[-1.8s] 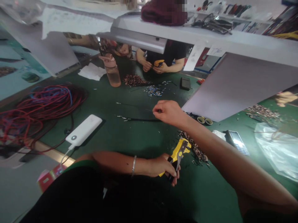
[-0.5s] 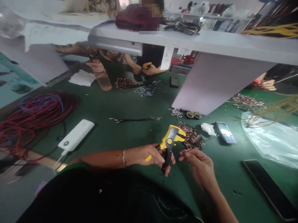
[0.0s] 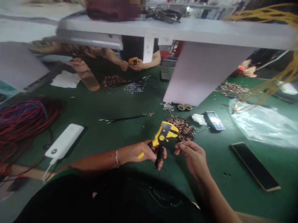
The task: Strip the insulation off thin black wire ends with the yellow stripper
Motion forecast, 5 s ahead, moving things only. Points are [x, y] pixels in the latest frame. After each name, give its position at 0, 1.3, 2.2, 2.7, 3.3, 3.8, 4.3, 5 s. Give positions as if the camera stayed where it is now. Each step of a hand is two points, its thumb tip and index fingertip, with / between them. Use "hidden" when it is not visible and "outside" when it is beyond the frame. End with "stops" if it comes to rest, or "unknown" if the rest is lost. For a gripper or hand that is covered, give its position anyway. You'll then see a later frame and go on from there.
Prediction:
thin black wire: [179, 147] [188, 143] [231, 155] [255, 183] [234, 190] [219, 192] [206, 185] [200, 189]
left hand: [154, 160]/[165, 157] [155, 152]/[166, 150] [154, 155]/[166, 150] [154, 157]/[166, 150] [158, 157]/[166, 152] [158, 160]/[167, 152] [160, 160]/[167, 152] [163, 155]/[162, 151]
right hand: [180, 145]/[181, 148] [187, 140]/[188, 146] [209, 146]/[209, 146] [202, 151]/[203, 149] [191, 154]/[190, 150] [187, 155]/[186, 151] [181, 159]/[178, 155] [179, 159]/[175, 154]

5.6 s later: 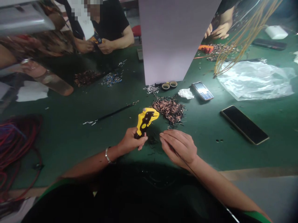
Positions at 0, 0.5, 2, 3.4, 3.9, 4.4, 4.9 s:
yellow and black wire stripper: [143, 125] [145, 130] [145, 131] [141, 124] [136, 115] [136, 117] [137, 117]
thin black wire: [189, 166] [210, 133] [193, 123] [198, 122] [192, 124] [187, 123] [201, 121]
left hand: [150, 139]/[145, 138] [146, 150]/[153, 142] [147, 151]/[151, 147] [146, 144]/[149, 139] [146, 133]/[145, 126] [146, 133]/[144, 130] [144, 134]/[144, 127]
right hand: [163, 139]/[158, 138] [180, 122]/[180, 123] [173, 121]/[174, 124] [179, 118]/[179, 121] [165, 128]/[166, 130] [166, 127]/[167, 130] [180, 119]/[181, 122]

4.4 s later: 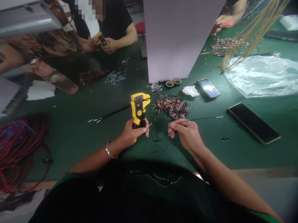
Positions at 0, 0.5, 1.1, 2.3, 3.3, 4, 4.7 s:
yellow and black wire stripper: [139, 114] [141, 114] [146, 119] [149, 124] [149, 122] [150, 126] [148, 126]
thin black wire: [192, 120] [206, 118] [220, 127] [213, 160] [212, 148] [198, 119] [196, 119]
left hand: [149, 130]/[147, 127] [147, 131]/[148, 124] [148, 139]/[154, 130] [155, 142]/[157, 135] [156, 137]/[152, 135] [153, 148]/[157, 143] [154, 145]/[153, 143]
right hand: [169, 124]/[171, 127] [184, 116]/[186, 120] [186, 118]/[186, 121] [170, 133]/[167, 135] [172, 130]/[169, 133] [179, 118]/[180, 122] [178, 118]/[179, 122]

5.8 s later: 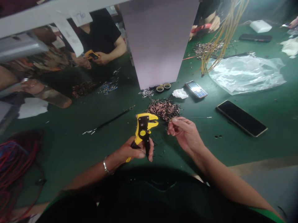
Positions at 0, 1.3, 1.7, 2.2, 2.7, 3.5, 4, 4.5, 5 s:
yellow and black wire stripper: [142, 134] [141, 134] [141, 135] [142, 136] [138, 132] [133, 123] [133, 123] [139, 127] [142, 130]
thin black wire: [184, 119] [184, 119] [184, 119] [184, 119] [181, 118] [178, 124] [189, 120] [200, 123] [198, 140]
left hand: [144, 158]/[153, 146] [148, 155]/[150, 149] [149, 155]/[149, 150] [149, 156]/[148, 152] [147, 152]/[147, 147] [143, 138]/[142, 133] [142, 140]/[142, 135] [143, 150]/[149, 139] [146, 152]/[152, 141]
right hand: [171, 120]/[174, 124] [171, 120]/[173, 124] [171, 120]/[173, 124] [171, 120]/[173, 124] [171, 120]/[173, 124] [158, 132]/[161, 135] [170, 124]/[173, 129] [174, 122]/[175, 126] [167, 131]/[165, 135]

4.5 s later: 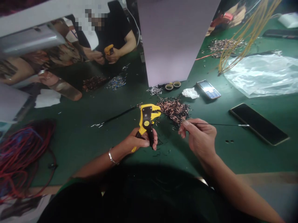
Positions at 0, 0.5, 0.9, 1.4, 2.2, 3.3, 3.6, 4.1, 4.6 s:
yellow and black wire stripper: [146, 124] [149, 127] [149, 128] [148, 128] [147, 125] [149, 131] [149, 130] [148, 131] [149, 133]
thin black wire: [212, 125] [209, 142] [208, 149] [205, 151] [207, 133] [193, 122] stops
left hand: [149, 147]/[155, 137] [152, 150]/[158, 139] [155, 148]/[156, 142] [157, 145]/[154, 141] [154, 144]/[155, 139] [149, 155]/[158, 148] [150, 153]/[157, 147] [153, 153]/[156, 148] [155, 154]/[154, 150]
right hand: [183, 121]/[184, 126] [175, 130]/[173, 134] [172, 134]/[169, 137] [171, 135]/[167, 137] [176, 128]/[175, 132] [179, 120]/[180, 124] stops

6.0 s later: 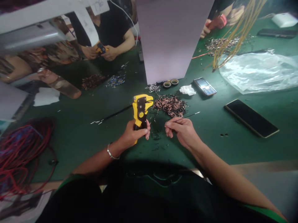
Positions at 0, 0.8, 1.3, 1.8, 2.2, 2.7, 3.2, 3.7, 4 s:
yellow and black wire stripper: [141, 115] [141, 114] [143, 117] [146, 117] [151, 119] stops
thin black wire: [181, 119] [194, 113] [204, 116] [213, 126] [199, 137] [190, 144] [189, 143] [187, 142] [187, 136]
left hand: [150, 131]/[148, 127] [148, 131]/[148, 127] [145, 140]/[154, 129] [142, 144]/[158, 126] [150, 144]/[161, 127] [152, 143]/[159, 132] [157, 137]/[156, 135] [158, 133]/[152, 134] [158, 133]/[152, 133]
right hand: [165, 124]/[168, 127] [181, 114]/[184, 118] [187, 112]/[187, 117] [186, 119]/[184, 125] [178, 124]/[174, 128] [170, 129]/[166, 131] [170, 130]/[166, 132] [168, 129]/[165, 132] [165, 126]/[163, 127]

